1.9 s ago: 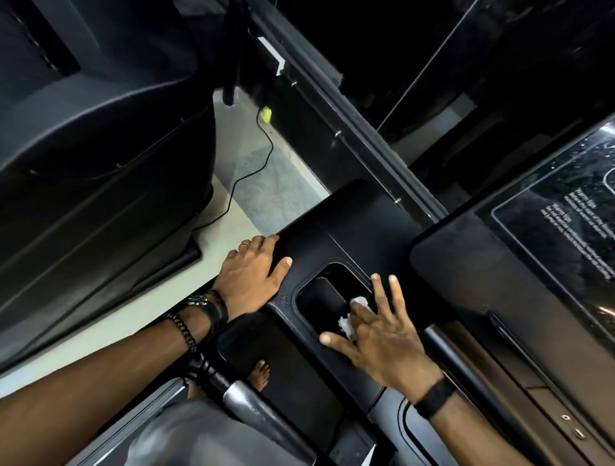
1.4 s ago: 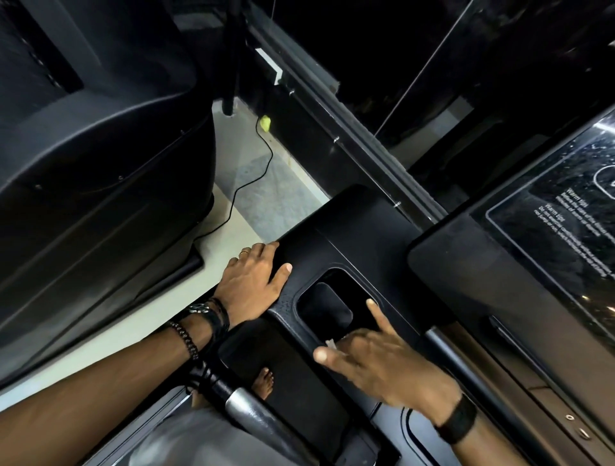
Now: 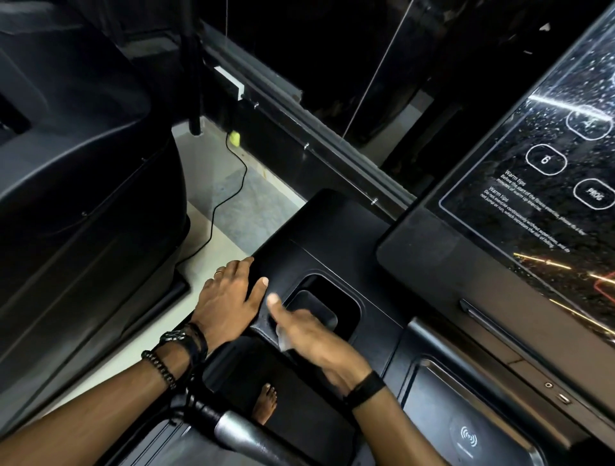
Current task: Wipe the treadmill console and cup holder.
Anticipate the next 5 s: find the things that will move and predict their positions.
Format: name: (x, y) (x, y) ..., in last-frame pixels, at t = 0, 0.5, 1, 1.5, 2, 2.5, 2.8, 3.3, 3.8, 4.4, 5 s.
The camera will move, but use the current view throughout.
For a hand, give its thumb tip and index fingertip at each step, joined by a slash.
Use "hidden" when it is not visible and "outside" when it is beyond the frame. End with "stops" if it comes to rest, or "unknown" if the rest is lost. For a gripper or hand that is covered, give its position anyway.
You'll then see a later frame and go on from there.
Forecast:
crumpled white wipe: (283, 337) (285, 298) (293, 289) (284, 339) (335, 311) (332, 316) (326, 316) (310, 300) (340, 305) (319, 302) (311, 302)
right hand: (274, 286)/(268, 322) (319, 257)/(272, 279) (322, 255)/(295, 273) (289, 333)/(293, 346) (336, 328)/(352, 319) (330, 306)/(362, 241) (321, 295)/(349, 230) (304, 287)/(329, 224) (341, 298)/(364, 289) (322, 330)/(312, 314) (331, 335)/(321, 325)

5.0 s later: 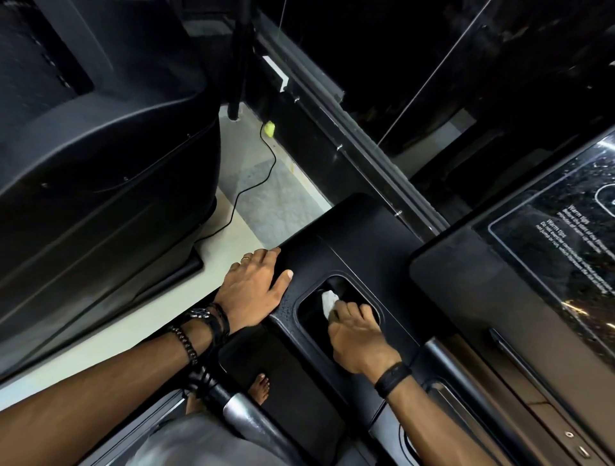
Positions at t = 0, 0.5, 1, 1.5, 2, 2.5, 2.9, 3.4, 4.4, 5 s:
crumpled white wipe: (330, 303) (327, 331) (316, 329) (306, 315) (244, 322) (149, 359) (95, 405) (95, 426) (4, 458) (67, 436)
left hand: (290, 270)/(276, 251) (289, 268)/(278, 249) (288, 269)/(277, 251) (286, 268)/(275, 249) (195, 312)/(188, 315) outside outside outside outside outside
right hand: (346, 339)/(335, 327) (345, 345)/(328, 345) (327, 337)/(322, 338) (310, 324)/(300, 325) (245, 326)/(238, 325) (139, 386)/(148, 359) (79, 445)/(111, 393) (70, 436)/(105, 416) outside/(30, 459) outside/(88, 393)

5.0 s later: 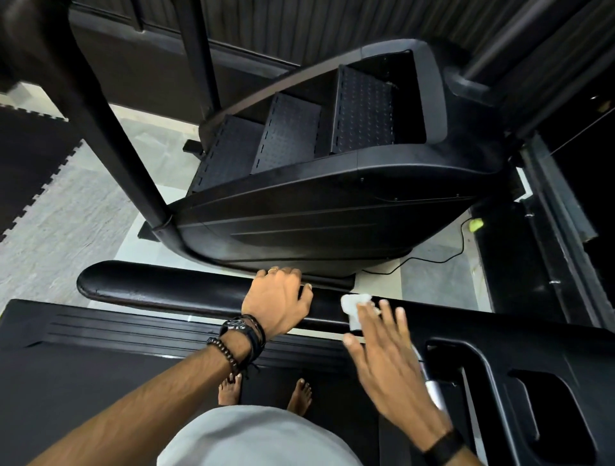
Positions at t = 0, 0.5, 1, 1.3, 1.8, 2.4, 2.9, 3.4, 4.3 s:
crumpled white wipe: (357, 308) (347, 294) (346, 287) (363, 290) (352, 290) (325, 286) (318, 286) (294, 282) (300, 301)
left hand: (307, 282)/(294, 288) (307, 281)/(294, 286) (308, 282)/(294, 287) (282, 273)/(271, 275) (283, 271)/(274, 280) (281, 268)/(271, 277) (281, 267)/(271, 277) (282, 268)/(270, 278) (259, 263)/(250, 271)
right hand: (350, 329)/(359, 298) (333, 313)/(346, 287) (320, 289)/(333, 293) (348, 299)/(356, 293) (345, 268)/(349, 296) (317, 258)/(327, 284) (319, 254)/(327, 286) (309, 271)/(301, 282) (297, 341)/(294, 290)

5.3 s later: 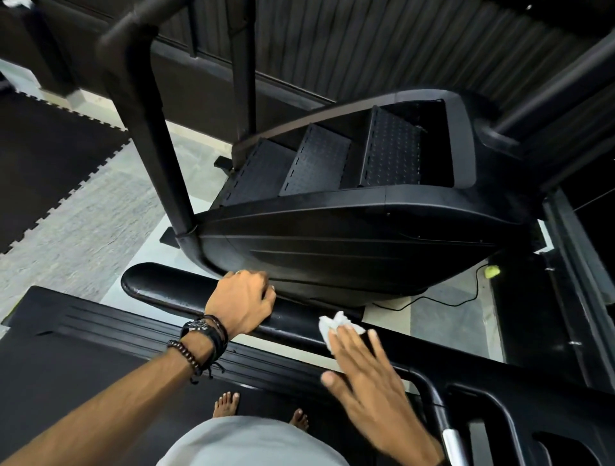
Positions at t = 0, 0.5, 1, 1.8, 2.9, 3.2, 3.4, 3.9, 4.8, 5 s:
crumpled white wipe: (337, 329) (337, 327) (347, 312) (323, 311) (331, 309) (299, 299) (321, 306) (298, 301) (284, 295) (270, 314)
left hand: (272, 280)/(261, 290) (271, 280)/(259, 292) (269, 280)/(261, 290) (268, 278)/(258, 290) (268, 278)/(258, 289) (267, 279)/(257, 288) (267, 281)/(259, 289) (262, 283)/(260, 288) (237, 273)/(225, 285) (237, 273)/(224, 286)
right hand: (324, 376)/(327, 323) (328, 366)/(332, 318) (333, 332)/(338, 310) (330, 316)/(313, 310) (331, 276)/(328, 315) (312, 269)/(300, 306) (327, 269)/(317, 311) (291, 286)/(292, 315) (275, 310)/(269, 295) (273, 340)/(266, 317)

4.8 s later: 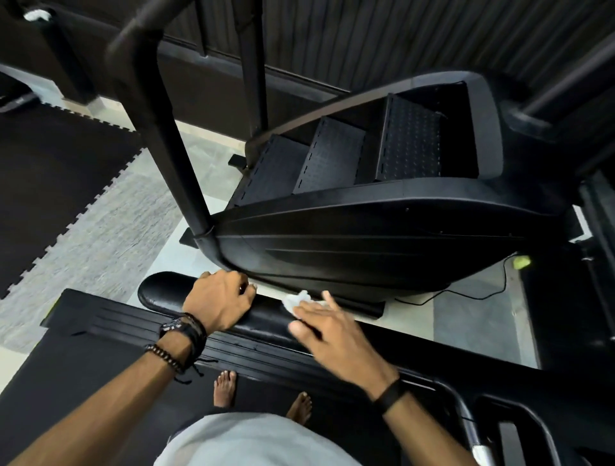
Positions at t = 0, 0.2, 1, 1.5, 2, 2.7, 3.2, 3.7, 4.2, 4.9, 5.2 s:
crumpled white wipe: (299, 304) (284, 324) (278, 301) (283, 299) (292, 302) hidden hidden hidden (233, 292) (283, 301) (259, 318)
left hand: (251, 279)/(240, 292) (250, 279)/(238, 293) (252, 290)/(242, 302) (251, 285)/(233, 300) (250, 285)/(231, 301) (249, 283)/(231, 299) (247, 280)/(236, 294) (210, 271)/(201, 286) stops
right hand: (289, 321)/(283, 303) (288, 353)/(280, 326) (263, 309)/(267, 310) (278, 309)/(279, 306) (295, 283)/(289, 302) (268, 266)/(284, 305) (254, 262)/(265, 300) (248, 274)/(250, 291) (223, 307)/(226, 299) (267, 310)/(272, 298) (258, 337)/(258, 314)

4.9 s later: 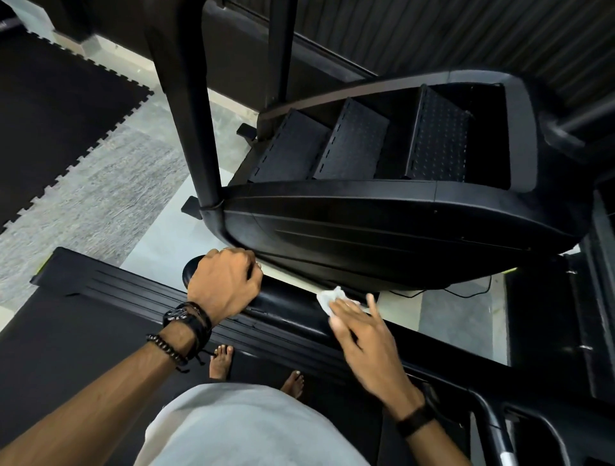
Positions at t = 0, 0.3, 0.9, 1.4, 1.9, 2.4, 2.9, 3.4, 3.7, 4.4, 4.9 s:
crumpled white wipe: (333, 301) (313, 318) (318, 296) (269, 289) (276, 306) (302, 294) (316, 286) (297, 281) (286, 277) (264, 266) (247, 257)
left hand: (255, 262)/(243, 274) (255, 265)/(244, 274) (251, 267)/(244, 276) (249, 266)/(237, 279) (249, 266)/(235, 279) (249, 265)/(231, 278) (246, 262)/(233, 278) (248, 266)/(233, 281) (249, 266)/(234, 280) (241, 261)/(231, 277) (224, 244)/(238, 245)
right hand: (323, 311)/(317, 294) (316, 338)/(309, 312) (323, 294)/(310, 291) (257, 309)/(261, 292) (265, 331)/(275, 304) (312, 282)/(301, 290) (323, 271)/(317, 298) (290, 244)/(289, 283) (309, 235)/(283, 281) (255, 238)/(254, 273) (236, 257)/(236, 265)

